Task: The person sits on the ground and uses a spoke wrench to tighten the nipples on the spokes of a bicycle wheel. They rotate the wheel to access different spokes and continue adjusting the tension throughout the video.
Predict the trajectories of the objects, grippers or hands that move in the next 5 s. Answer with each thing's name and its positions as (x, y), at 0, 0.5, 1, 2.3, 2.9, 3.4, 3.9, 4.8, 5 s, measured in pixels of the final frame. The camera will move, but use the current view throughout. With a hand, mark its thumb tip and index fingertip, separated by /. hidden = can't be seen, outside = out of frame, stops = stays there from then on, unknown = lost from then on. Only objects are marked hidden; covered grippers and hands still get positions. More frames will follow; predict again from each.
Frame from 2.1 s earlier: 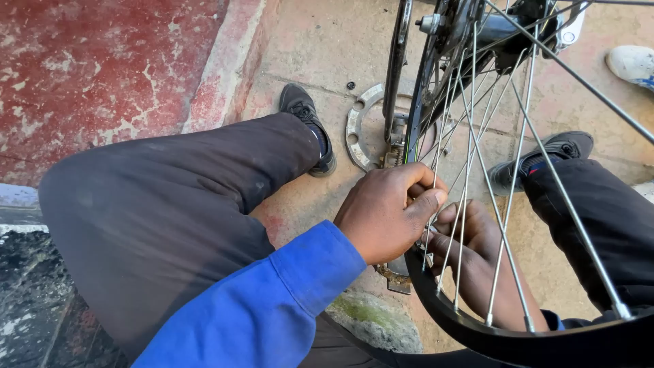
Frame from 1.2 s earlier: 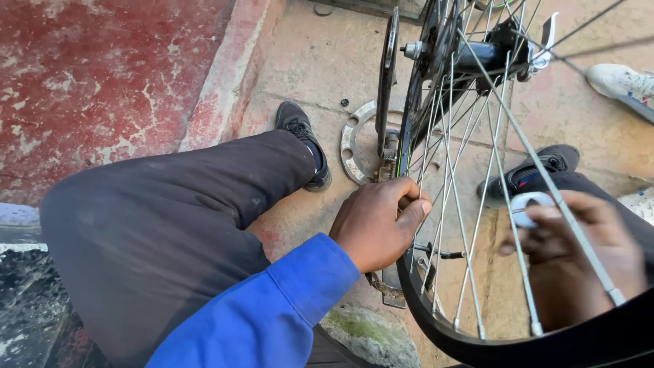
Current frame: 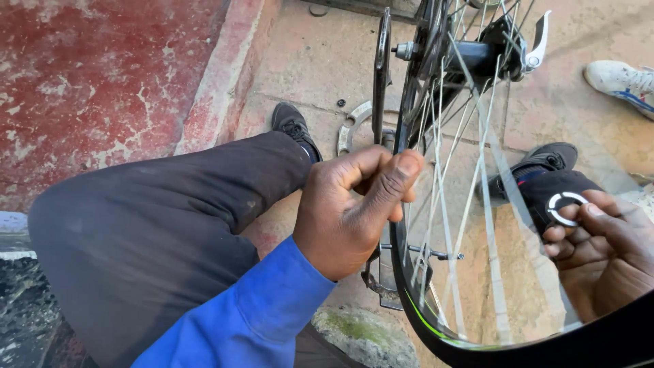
round silver spoke wrench: (567, 209) (548, 216) (535, 218) (521, 220) (521, 224) (519, 225) (516, 223) stops
left hand: (411, 167)/(408, 204) (418, 172)/(405, 209) (454, 211)/(467, 198) (394, 190)/(399, 169) (407, 172)/(408, 172) (407, 165)/(411, 145) (422, 183)/(423, 164) (392, 193)/(394, 184) (388, 195)/(398, 186)
right hand: (603, 211)/(599, 196) (581, 215)/(574, 200) (561, 219)/(555, 202) (544, 213)/(539, 203) (545, 215)/(536, 204) (541, 216)/(533, 206) (543, 217)/(533, 204) (536, 221)/(527, 205) (535, 217)/(527, 206)

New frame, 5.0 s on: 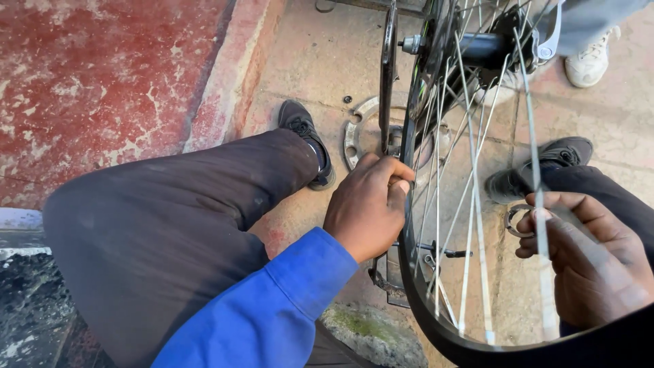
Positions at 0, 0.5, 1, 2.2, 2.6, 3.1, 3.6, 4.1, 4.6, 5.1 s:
left hand: (396, 189)/(406, 180) (401, 186)/(406, 180) (410, 174)/(408, 176) (423, 164)/(421, 180) (424, 164)/(421, 174) (425, 164)/(420, 172) (444, 184)/(426, 171) (411, 224)/(390, 205) (393, 210)/(417, 211) (419, 205)/(433, 203)

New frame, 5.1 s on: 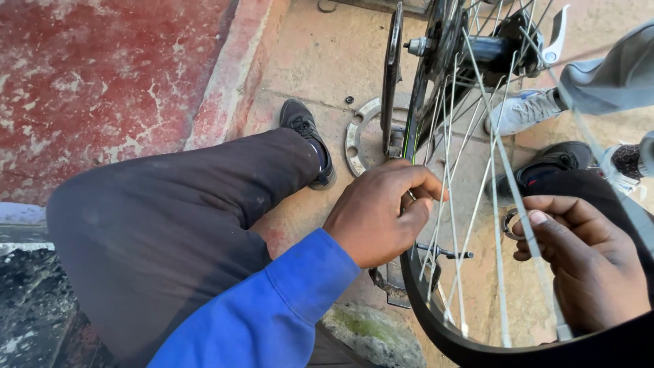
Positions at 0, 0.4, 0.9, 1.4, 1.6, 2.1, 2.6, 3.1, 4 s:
round silver spoke wrench: (517, 224) (517, 224) (517, 222) (516, 221) (516, 221) (505, 221) (494, 224) (484, 227) (428, 240)
left hand: (420, 204)/(435, 202) (446, 201)/(449, 196) (434, 202)/(438, 165) (412, 200)/(420, 162) (413, 197)/(418, 163) (422, 211)/(418, 181) (420, 209)/(421, 202) (412, 206)/(414, 197) (411, 205)/(414, 203)
right hand: (542, 217)/(530, 207) (539, 215)/(529, 205) (536, 215)/(525, 205) (539, 215)/(531, 202) (535, 213)/(526, 204) (521, 213)/(514, 207) (510, 216)/(503, 207) (494, 221)/(489, 209) (429, 245)/(423, 232)

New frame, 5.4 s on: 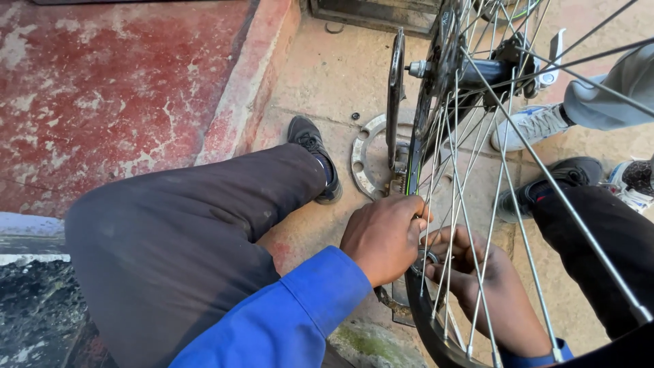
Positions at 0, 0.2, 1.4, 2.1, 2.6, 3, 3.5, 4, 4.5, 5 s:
round silver spoke wrench: (425, 260) (426, 259) (428, 266) (428, 265) (427, 270) (427, 267) (429, 265) (435, 260) (478, 238) (459, 251)
left hand: (415, 225)/(419, 223) (416, 224)/(420, 221) (445, 223)/(436, 209) (444, 225)/(438, 220) (440, 228)/(438, 223) (437, 229)/(439, 228) (438, 229)/(442, 229) (439, 217)/(434, 221) (426, 191)/(424, 190) (425, 216)/(432, 205)
right hand: (432, 273)/(424, 248) (433, 265)/(429, 250) (435, 261)/(429, 260) (430, 277)/(426, 265) (424, 283)/(423, 265) (421, 282)/(416, 259) (413, 282)/(419, 261) (429, 272)/(431, 262) (481, 241)/(484, 223) (458, 255)/(457, 241)

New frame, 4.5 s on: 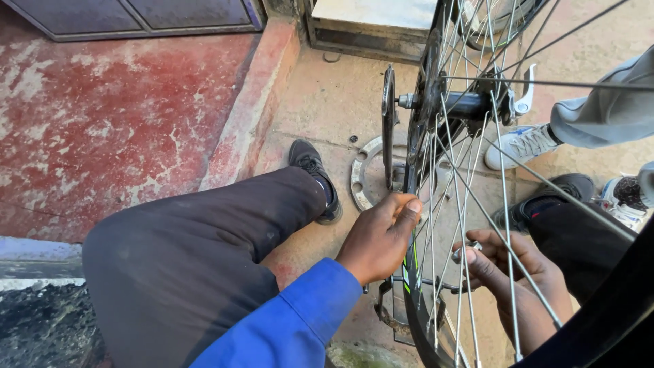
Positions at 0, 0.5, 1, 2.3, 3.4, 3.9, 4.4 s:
round silver spoke wrench: (466, 251) (449, 265) (451, 262) (462, 256) (457, 259) stops
left hand: (415, 207)/(414, 206) (414, 231)/(421, 220) (433, 223)/(432, 233) (404, 192)/(402, 205) (412, 198)/(403, 208) (414, 198)/(405, 209) (430, 210)/(415, 208)
right hand: (468, 254)/(472, 237) (448, 268)/(447, 255) (453, 267)/(455, 255) (463, 258)/(462, 250) (459, 262)/(457, 252) stops

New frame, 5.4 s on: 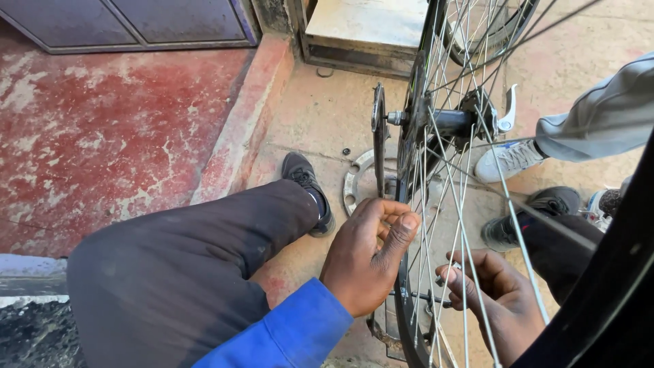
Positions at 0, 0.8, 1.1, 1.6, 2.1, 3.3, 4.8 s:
left hand: (411, 221)/(407, 220) (404, 213)/(418, 232) (399, 207)/(414, 226) (401, 210)/(409, 225) (408, 219)/(407, 222) (403, 215)/(412, 216) (396, 201)/(415, 219)

